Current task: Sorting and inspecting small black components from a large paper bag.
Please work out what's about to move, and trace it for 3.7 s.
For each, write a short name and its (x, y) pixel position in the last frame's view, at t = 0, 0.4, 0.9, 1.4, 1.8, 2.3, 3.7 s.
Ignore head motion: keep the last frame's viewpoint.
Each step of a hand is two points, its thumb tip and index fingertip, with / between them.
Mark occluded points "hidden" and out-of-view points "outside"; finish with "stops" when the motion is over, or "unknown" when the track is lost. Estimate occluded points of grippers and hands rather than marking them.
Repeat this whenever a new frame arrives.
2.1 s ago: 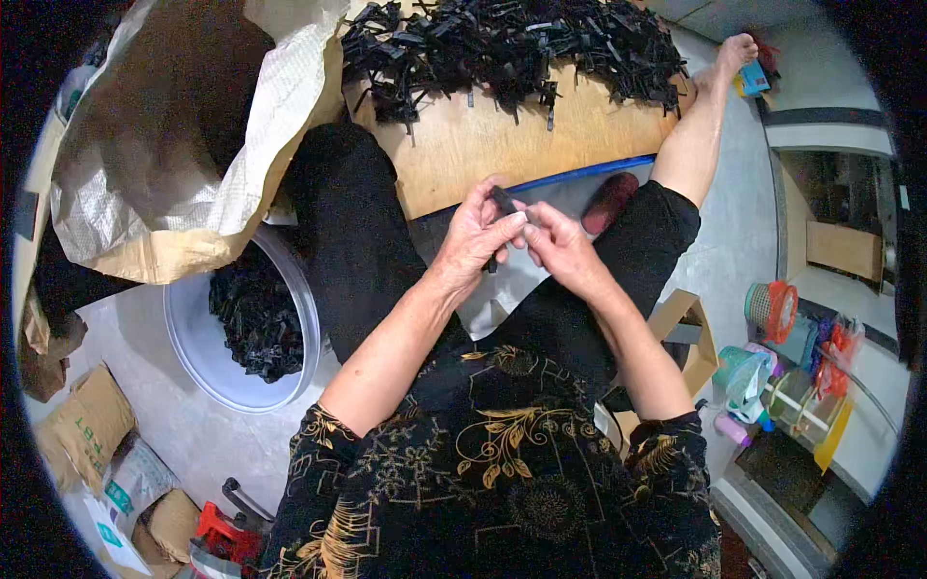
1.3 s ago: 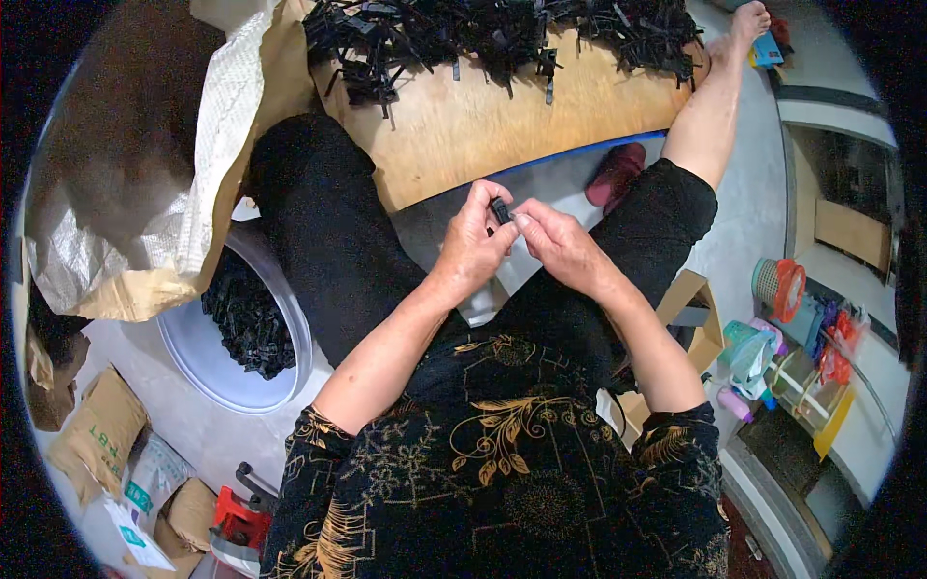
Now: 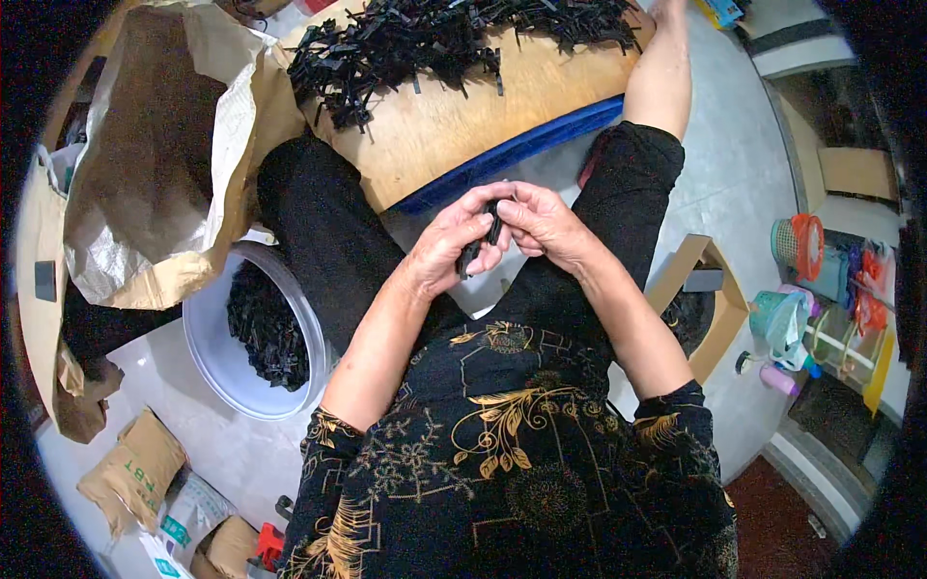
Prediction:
small black plastic clip: (492, 223) (496, 211) (485, 188) (475, 202) (477, 222) (479, 242) (480, 223)
small black plastic clip: hidden hidden hidden hidden hidden (525, 66) (490, 202)
thin metal pick tool: hidden (514, 195) (491, 192) (484, 201) (563, 50) hidden (503, 204)
left hand: (491, 215)/(514, 195) (502, 228)/(506, 194) (489, 204)/(489, 178) (481, 208)/(479, 179) (483, 192)/(488, 192) (485, 195)/(490, 199) (508, 216)/(498, 190)
right hand: (501, 204)/(491, 206) (498, 200)/(493, 201) (494, 192)/(480, 193) (490, 192)/(481, 192) (573, 59)/(572, 48) (536, 71)/(535, 85) (512, 197)/(509, 211)

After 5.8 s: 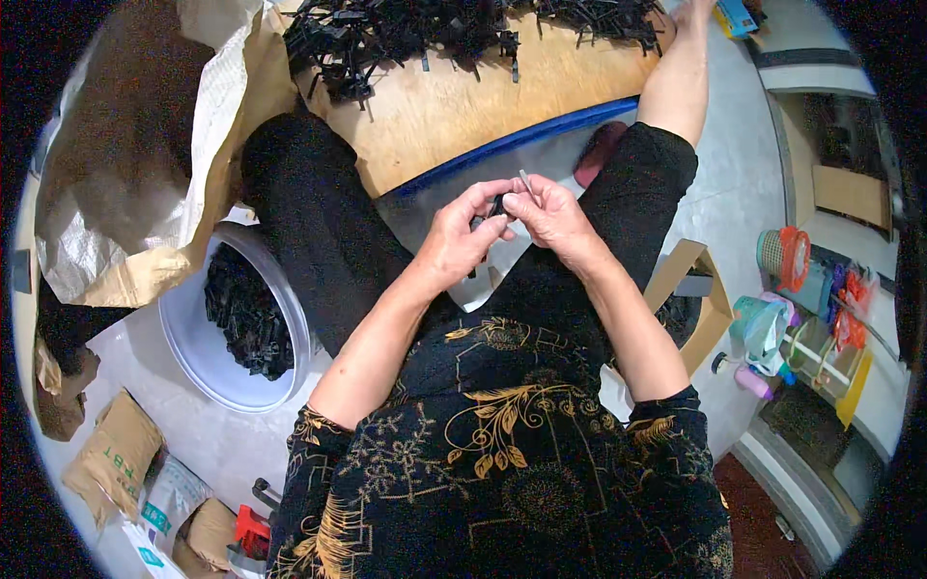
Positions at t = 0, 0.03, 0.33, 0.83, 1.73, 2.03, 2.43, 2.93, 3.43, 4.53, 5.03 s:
small black plastic clip: (508, 42) (508, 42) (508, 42) (508, 42) (508, 42) (509, 45) (536, 60) (479, 191) (463, 182) (468, 188) (499, 223)
thin metal pick tool: (526, 184) (526, 183) (502, 190) (495, 196) hidden hidden (553, 61) (503, 180) hidden (520, 182) (520, 185)
left hand: (508, 220)/(515, 188) (508, 218)/(514, 186) (493, 204)/(496, 177) (489, 205)/(490, 180) (346, 240)/(344, 209) (229, 309)/(214, 296) (447, 219)/(409, 149) (508, 216)/(493, 172) (501, 205)/(485, 187) (467, 185)/(469, 158) (503, 215)/(515, 185)
right hand: (507, 196)/(500, 193) (505, 196)/(499, 193) (514, 191)/(493, 191) (497, 195)/(485, 185) (523, 88)/(527, 73) (510, 60)/(518, 42) (528, 71)/(528, 78) (500, 190)/(494, 193) (497, 190)/(494, 201) (507, 191)/(498, 188) (509, 207)/(490, 189)

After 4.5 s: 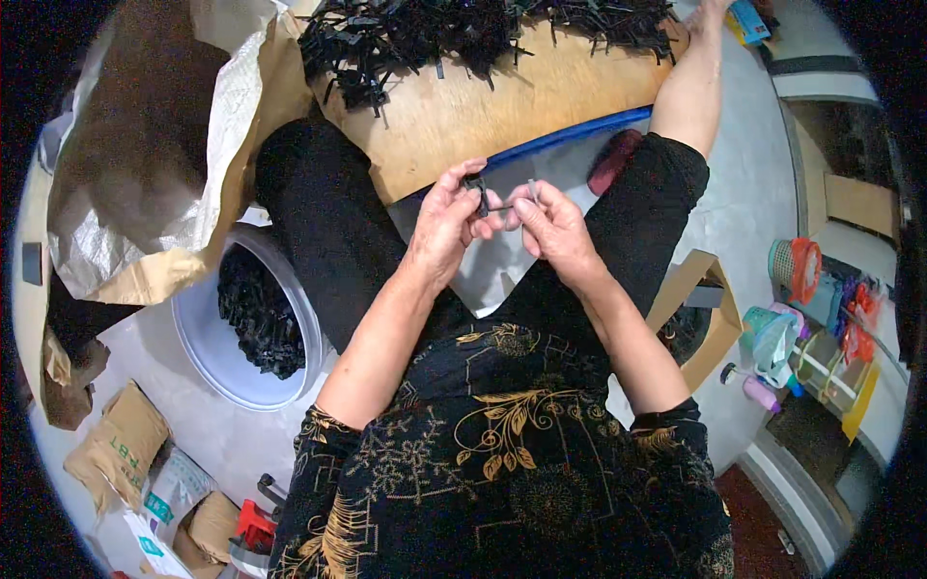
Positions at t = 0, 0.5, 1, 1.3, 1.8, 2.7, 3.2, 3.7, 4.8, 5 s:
small black plastic clip: (479, 197) (510, 231) (497, 194) (499, 187) (488, 189) (476, 232) (466, 234) hidden (467, 243) (473, 253)
small black plastic clip: hidden hidden hidden hidden hidden hidden (481, 172) (488, 193) (480, 199) (491, 208)
thin metal pick tool: (532, 191) (532, 194) (514, 195) (505, 195) (498, 196) (584, 45) (533, 189) hidden (534, 201) (551, 211)
left hand: (479, 193)/(482, 166) (514, 224)/(526, 194) (500, 213)/(505, 183) (499, 205)/(505, 177) (493, 204)/(495, 179) (489, 184)/(493, 183) (487, 178)/(487, 154) (510, 207)/(497, 185) (486, 198)/(489, 170) (495, 204)/(500, 175)
right hand: (518, 200)/(509, 196) (520, 216)/(502, 197) (521, 199)/(501, 199) (511, 196)/(496, 189) (504, 194)/(494, 185) (566, 53)/(570, 67) (517, 196)/(507, 192) (511, 199)/(507, 202) (519, 209)/(512, 205) (534, 219)/(531, 215)

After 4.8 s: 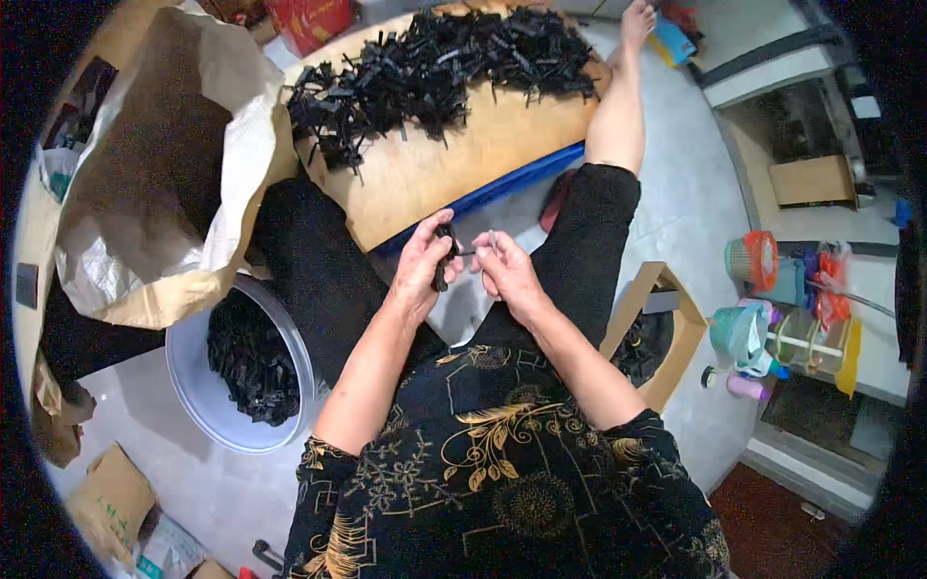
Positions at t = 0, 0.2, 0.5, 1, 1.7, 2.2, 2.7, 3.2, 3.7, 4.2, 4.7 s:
small black plastic clip: (439, 278) (446, 282) (452, 290) (457, 306) hidden hidden hidden hidden hidden hidden hidden
small black plastic clip: (446, 242) (456, 249) (473, 257) (484, 271) (465, 255) (459, 256) (461, 267) hidden hidden hidden hidden
thin metal pick tool: (492, 239) (507, 245) (512, 244) (509, 250) (475, 250) (464, 259) (468, 265) (522, 270) (552, 241) (582, 210) (539, 168)
left hand: (451, 240)/(451, 217) (459, 244)/(461, 220) (473, 251)/(482, 237) (485, 267)/(493, 252) (468, 268)/(468, 243) (462, 269)/(462, 247) (463, 271)/(466, 250) (277, 319)/(270, 300) (225, 343)/(218, 335) (238, 353)/(231, 345) (260, 337)/(257, 326)
right hand: (480, 247)/(474, 245) (494, 253)/(491, 252) (499, 251)/(491, 248) (499, 261)/(492, 263) (484, 254)/(470, 253) (469, 260)/(459, 252) (468, 266)/(460, 263) (516, 276)/(520, 275) (551, 259)/(554, 266) (594, 212)/(590, 219) (549, 164)/(539, 173)

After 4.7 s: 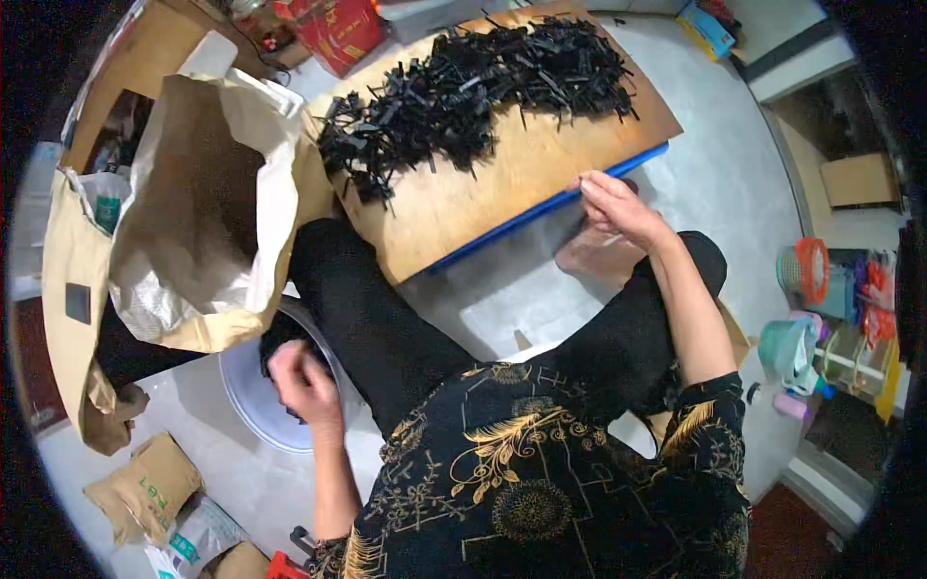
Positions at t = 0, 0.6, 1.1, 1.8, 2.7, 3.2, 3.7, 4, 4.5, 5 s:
small black plastic clip: hidden hidden hidden hidden (441, 246) (439, 240) (422, 231) (444, 250) (454, 250) (447, 232)
thin metal pick tool: (574, 188) hidden hidden hidden hidden hidden (464, 216) (465, 220) (471, 226) (454, 233)
left hand: (306, 353)/(302, 344) (454, 148)/(444, 128) (421, 125)/(409, 123) (446, 224)/(436, 195) (458, 255)/(444, 233) (455, 248)/(443, 231) (417, 228)/(415, 212) (439, 246)/(444, 221) (463, 262)/(468, 232) (453, 244)/(450, 217)
right hand: (583, 184)/(574, 194) (503, 134)/(507, 144) (480, 140)/(481, 151) (428, 207)/(439, 202) (455, 248)/(457, 259) (452, 239)/(457, 248) (456, 231)/(448, 234) (460, 235)/(452, 238) (457, 243)/(448, 244) (460, 232)/(445, 235)

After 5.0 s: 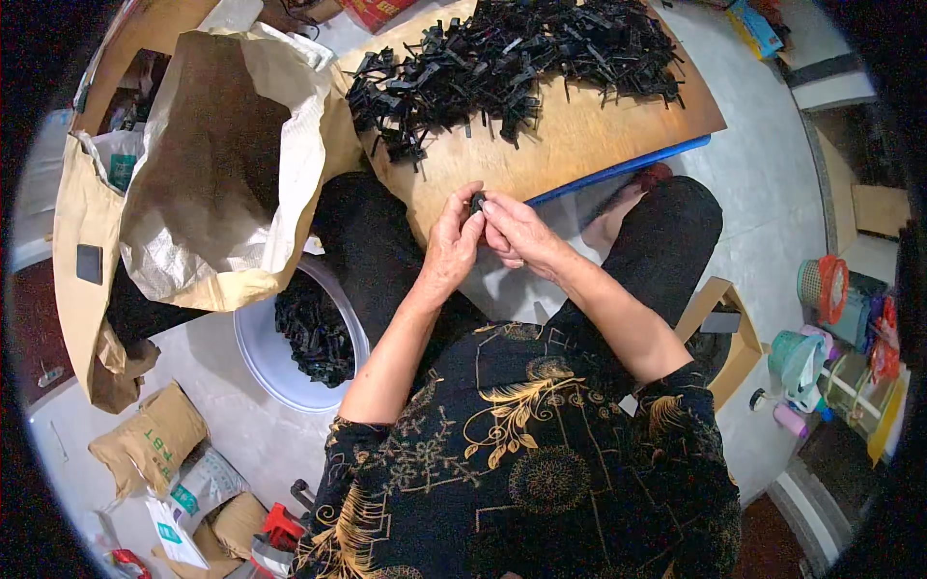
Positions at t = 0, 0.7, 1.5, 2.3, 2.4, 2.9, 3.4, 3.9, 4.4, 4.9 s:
small black plastic clip: (475, 203) (476, 204) (479, 200) (467, 234) (467, 237) (463, 223) (460, 239) hidden hidden hidden
small black plastic clip: hidden hidden hidden hidden hidden (511, 122) (482, 192) (486, 207) (494, 214) (474, 200)
thin metal pick tool: (482, 204) (481, 200) (484, 201) (513, 157) (519, 150) (538, 121) hidden hidden hidden hidden
left hand: (480, 216)/(480, 188) (481, 214)/(479, 188) (486, 214)/(485, 186) (464, 202)/(473, 212) (466, 202)/(474, 208) (474, 174)/(477, 162) (474, 191)/(479, 177) (502, 219)/(490, 196) (507, 223)/(495, 202) (489, 208)/(480, 190)
right hand: (489, 205)/(472, 206) (485, 201)/(474, 205) (487, 205)/(476, 206) (521, 118)/(531, 120) (524, 118)/(533, 118) (525, 130)/(521, 139) (508, 219)/(510, 218) (516, 213)/(510, 215) (508, 218)/(507, 221) (500, 204)/(498, 203)

